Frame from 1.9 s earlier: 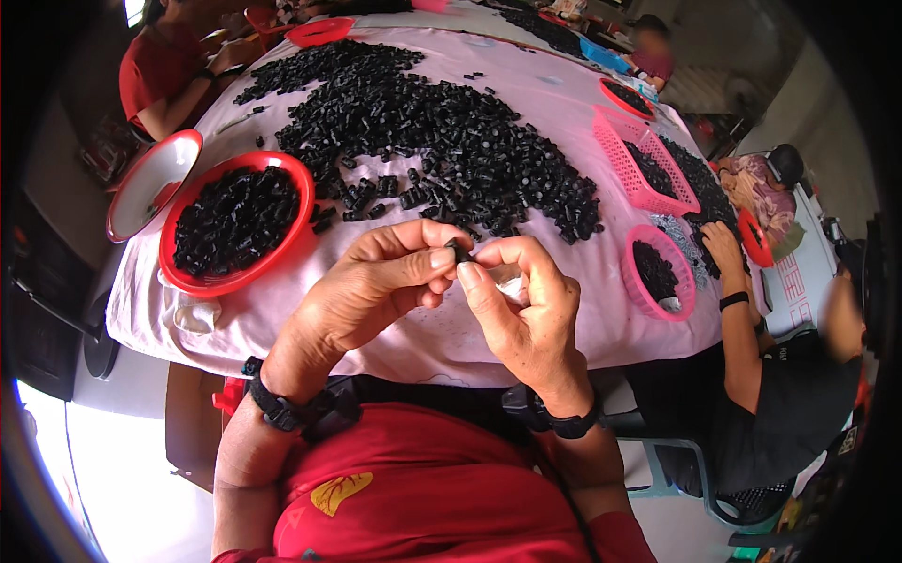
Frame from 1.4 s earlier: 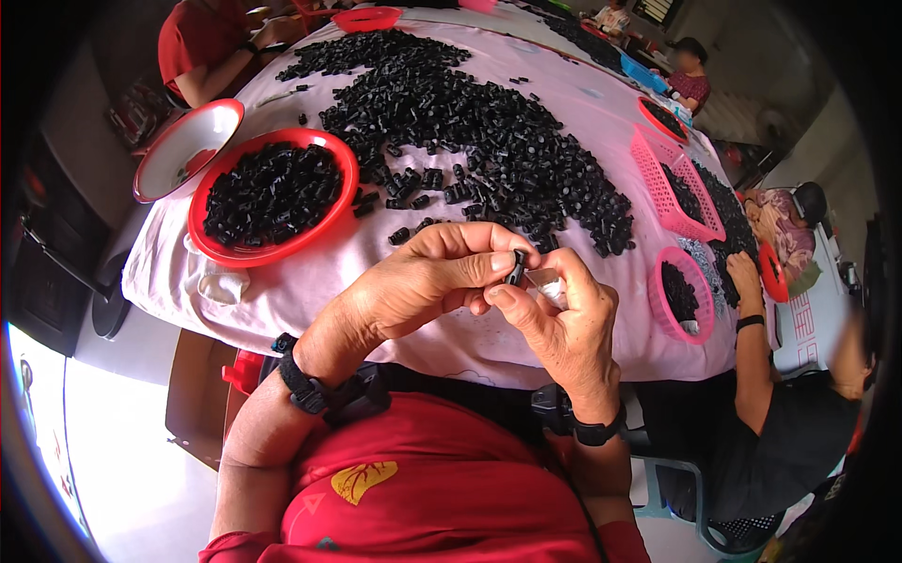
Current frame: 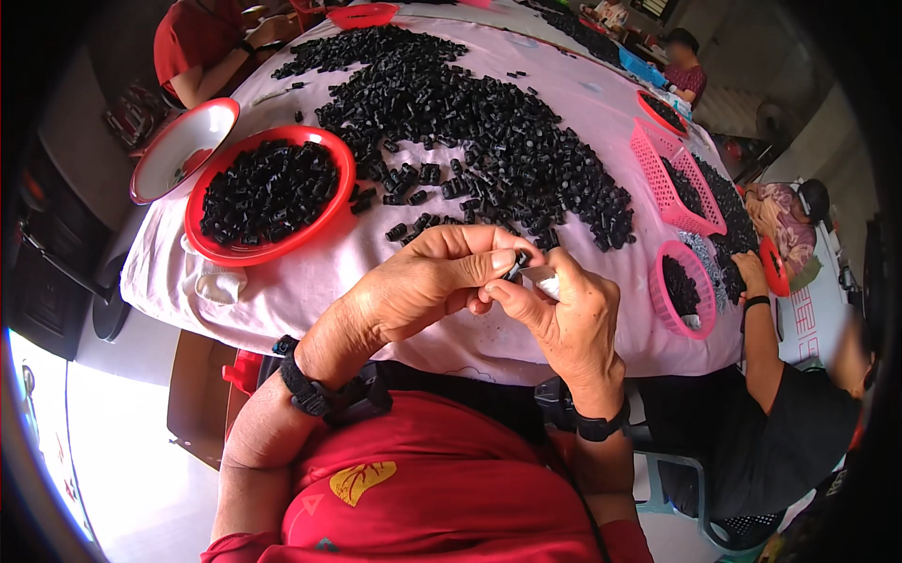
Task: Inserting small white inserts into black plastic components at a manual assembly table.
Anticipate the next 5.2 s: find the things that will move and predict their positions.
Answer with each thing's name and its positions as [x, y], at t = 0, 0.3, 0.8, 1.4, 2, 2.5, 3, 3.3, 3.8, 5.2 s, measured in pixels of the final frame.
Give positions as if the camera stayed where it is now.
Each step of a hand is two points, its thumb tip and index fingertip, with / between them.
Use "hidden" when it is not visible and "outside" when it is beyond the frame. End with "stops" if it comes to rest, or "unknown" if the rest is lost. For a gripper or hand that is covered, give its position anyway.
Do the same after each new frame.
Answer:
small metal blade with white wrapped handle: [545, 283] [545, 287] [549, 283] [545, 281] [544, 280] [564, 278] [568, 285] [568, 285] [554, 280] [548, 282]
small black plastic component: [517, 266] [518, 266] [517, 266] [516, 262] [516, 262] [513, 266] [512, 265] [517, 244] [510, 259] [518, 266]
left hand: [506, 254]/[530, 261] [506, 253]/[531, 260] [505, 254]/[531, 259] [505, 252]/[527, 259] [504, 253]/[527, 259] [504, 252]/[530, 254] [500, 235]/[517, 249] [496, 224]/[522, 236] [499, 246]/[527, 249] [509, 255]/[533, 256]
right hand: [494, 287]/[537, 277] [489, 291]/[538, 279] [488, 290]/[543, 279] [491, 284]/[536, 274] [492, 285]/[537, 277] [516, 277]/[544, 265] [531, 275]/[536, 247] [530, 268]/[540, 249] [496, 289]/[538, 273] [490, 290]/[538, 276]

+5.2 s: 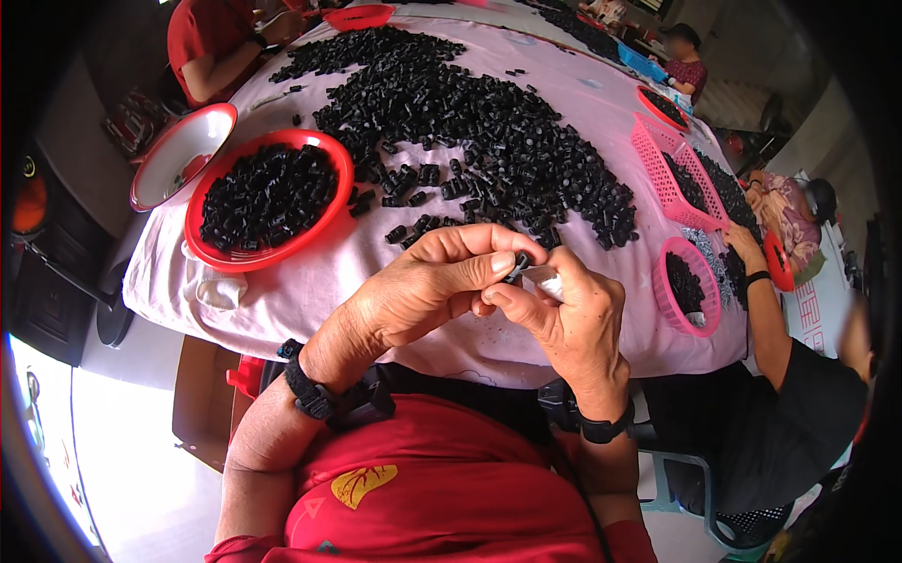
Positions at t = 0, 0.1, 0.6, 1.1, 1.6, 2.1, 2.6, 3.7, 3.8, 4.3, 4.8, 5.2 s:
right hand: [490, 292]/[539, 277] [490, 292]/[539, 277] [487, 295]/[540, 277] [491, 290]/[533, 274] [522, 284]/[528, 246] [515, 281]/[535, 259] [493, 292]/[537, 273] [491, 292]/[531, 274] [491, 293]/[529, 273] [489, 294]/[530, 276] [493, 289]/[527, 267] [524, 284]/[523, 250]

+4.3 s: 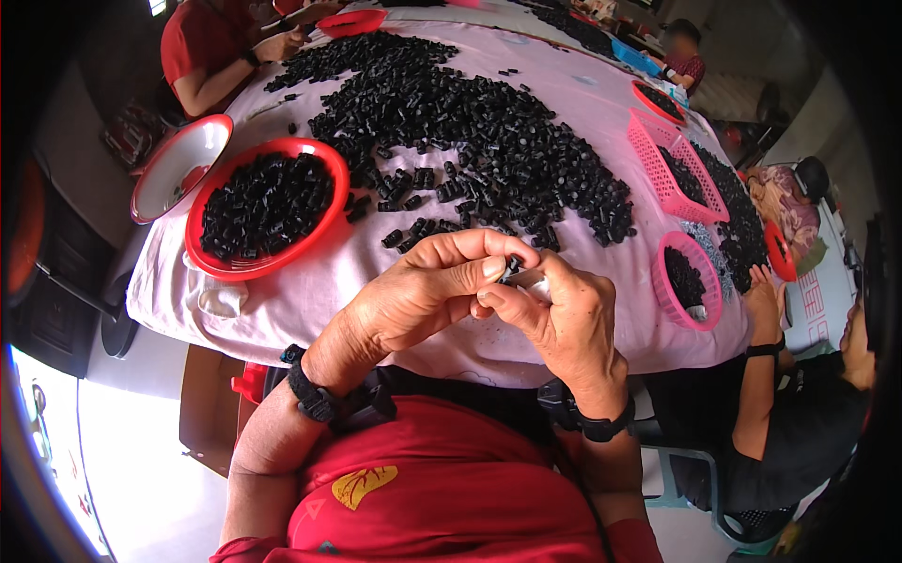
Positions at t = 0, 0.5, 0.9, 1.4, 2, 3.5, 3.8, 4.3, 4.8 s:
small metal blade with white wrapped handle: [536, 286] [535, 287] [554, 281] [555, 285] [568, 285] [538, 278] [534, 279] [538, 276] [555, 283]
left hand: [500, 262]/[526, 260] [498, 256]/[525, 251] [492, 258]/[518, 250] [498, 263]/[516, 256] [489, 266]/[516, 250] [493, 260]/[512, 249] [492, 261]/[510, 252] [491, 254]/[510, 248] [483, 241]/[501, 243]
right hand: [484, 295]/[525, 276] [488, 289]/[522, 267] [517, 283]/[516, 250] [517, 280]/[525, 261] [529, 275]/[531, 255] [483, 287]/[534, 277] [484, 288]/[530, 280] [486, 285]/[528, 278] [510, 273]/[520, 245]

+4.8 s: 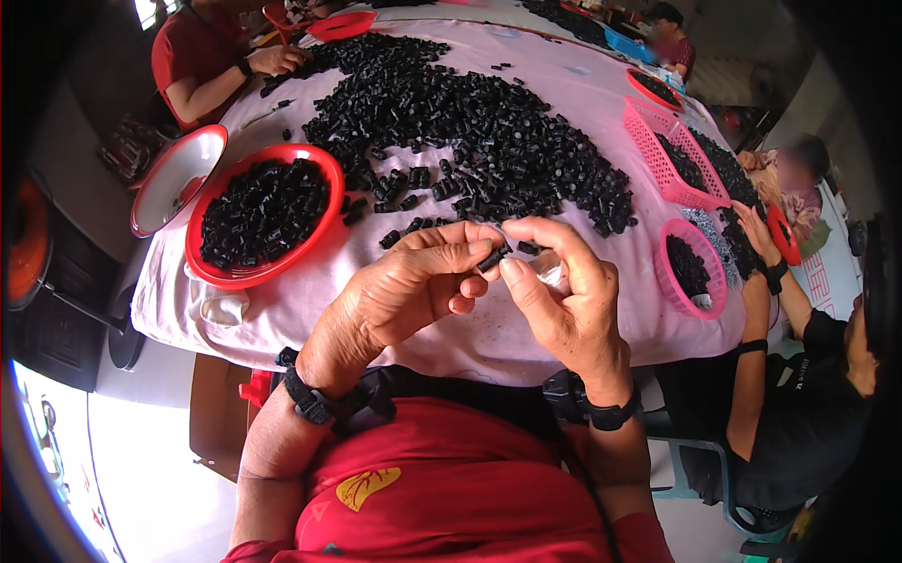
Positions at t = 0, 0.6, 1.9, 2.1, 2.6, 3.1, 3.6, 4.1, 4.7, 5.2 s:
small metal blade with white wrapped handle: [552, 277] [541, 282] [535, 273] [532, 273] [559, 272] [548, 280] [534, 275] [535, 276] [524, 280] [551, 265]
left hand: [477, 238]/[497, 239] [478, 235]/[502, 230] [484, 246]/[511, 249] [485, 250]/[509, 251] [484, 244]/[507, 238] [480, 237]/[505, 232] [492, 251]/[520, 253] [488, 253]/[519, 253] [487, 251]/[513, 251] [256, 169]/[275, 162]
right hand: [506, 269]/[516, 240] [497, 271]/[517, 250] [477, 287]/[520, 271] [485, 281]/[517, 264] [520, 261]/[525, 231] [504, 270]/[517, 253] [473, 297]/[519, 274] [472, 299]/[520, 271] [469, 295]/[510, 270] [512, 255]/[539, 269]

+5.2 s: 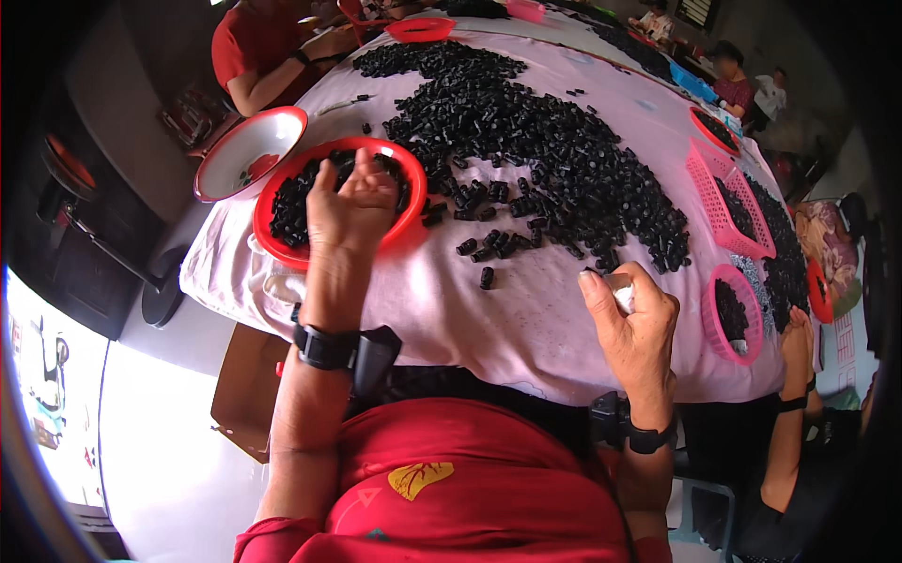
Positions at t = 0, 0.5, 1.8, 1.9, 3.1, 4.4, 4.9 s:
small metal blade with white wrapped handle: [619, 293] [616, 265] [611, 306] [610, 305] [603, 304] [599, 305] [588, 312]
small black plastic component: [486, 277] [489, 268] [574, 271] [574, 271] [575, 289] stops
left hand: [341, 156]/[362, 153] [492, 281]/[491, 265] [557, 265]/[571, 261] [558, 265]/[572, 261] [568, 280]/[584, 282] stops
right hand: [586, 279]/[606, 295] [611, 273]/[612, 266] [577, 296]/[589, 286] [577, 296]/[589, 286] [550, 313]/[595, 307] [550, 311]/[593, 299] [539, 320]/[584, 309]

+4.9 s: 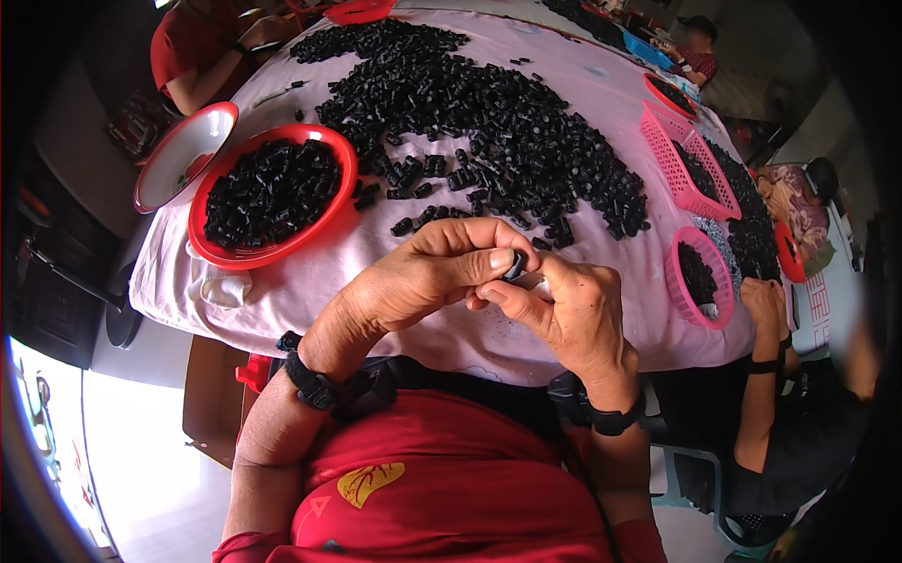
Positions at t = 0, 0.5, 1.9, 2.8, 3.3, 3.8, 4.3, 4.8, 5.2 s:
small metal blade with white wrapped handle: [537, 287] [563, 287] [555, 273] [554, 274] [552, 274] [544, 278] [553, 274] stops
left hand: [511, 254]/[532, 261] [505, 239]/[526, 239] [501, 244]/[520, 242] [503, 246]/[523, 247] stops
right hand: [482, 301]/[533, 284] [515, 275]/[541, 254] [493, 292]/[541, 264] [493, 290]/[540, 271] [497, 283]/[546, 276] [489, 288]/[539, 280] [494, 289]/[542, 276] [497, 284]/[543, 276] [494, 279]/[538, 275]

